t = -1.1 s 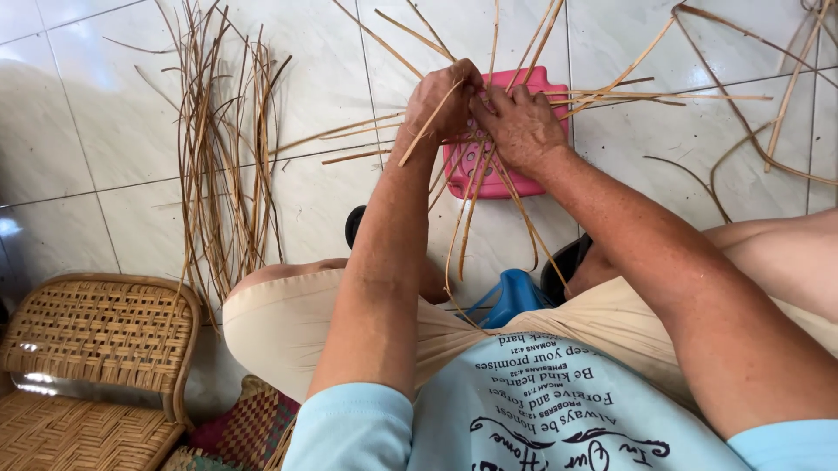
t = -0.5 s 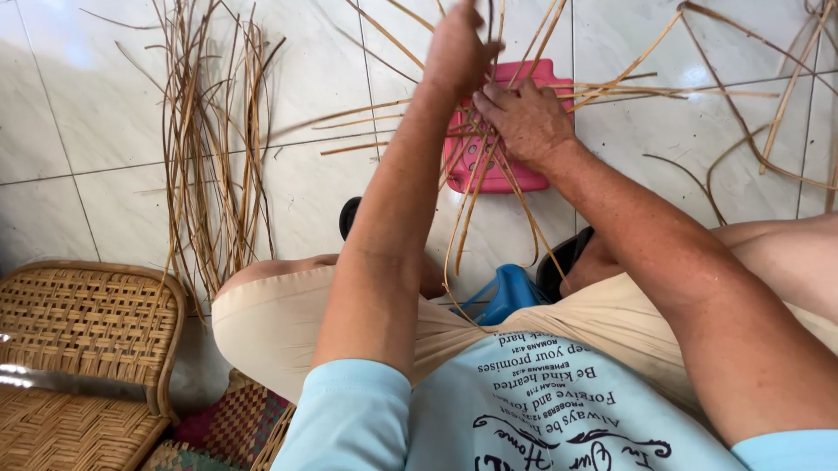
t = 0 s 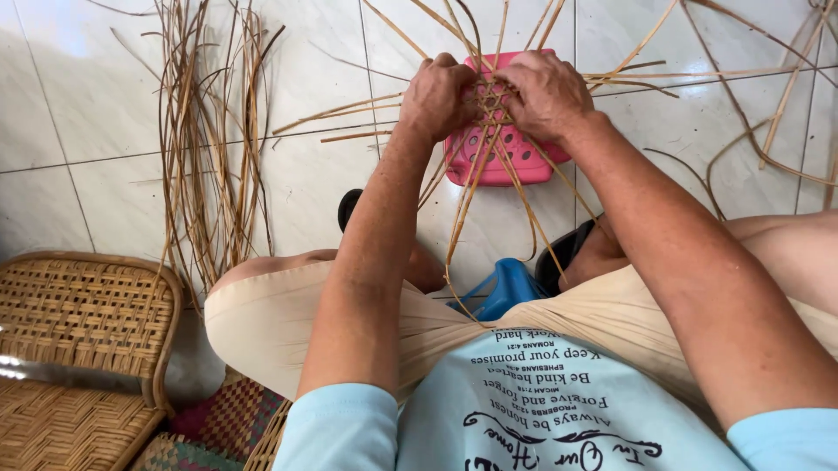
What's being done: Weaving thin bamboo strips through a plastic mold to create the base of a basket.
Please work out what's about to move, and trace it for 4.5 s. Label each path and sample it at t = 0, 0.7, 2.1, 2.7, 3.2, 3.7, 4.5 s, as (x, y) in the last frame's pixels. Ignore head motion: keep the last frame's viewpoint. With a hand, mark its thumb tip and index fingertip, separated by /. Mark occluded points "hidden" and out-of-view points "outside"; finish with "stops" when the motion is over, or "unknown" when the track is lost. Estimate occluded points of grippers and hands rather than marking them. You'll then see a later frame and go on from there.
left hand: (480, 109)/(474, 83) (473, 94)/(471, 90) (459, 84)/(454, 80) (444, 76)/(442, 74) (446, 58)/(447, 49) (470, 94)/(473, 83) (478, 98)/(475, 96)
right hand: (507, 96)/(498, 78) (512, 94)/(483, 77) (506, 104)/(486, 77) (501, 112)/(474, 80) (504, 108)/(475, 88) (506, 103)/(481, 80) (503, 111)/(486, 89)

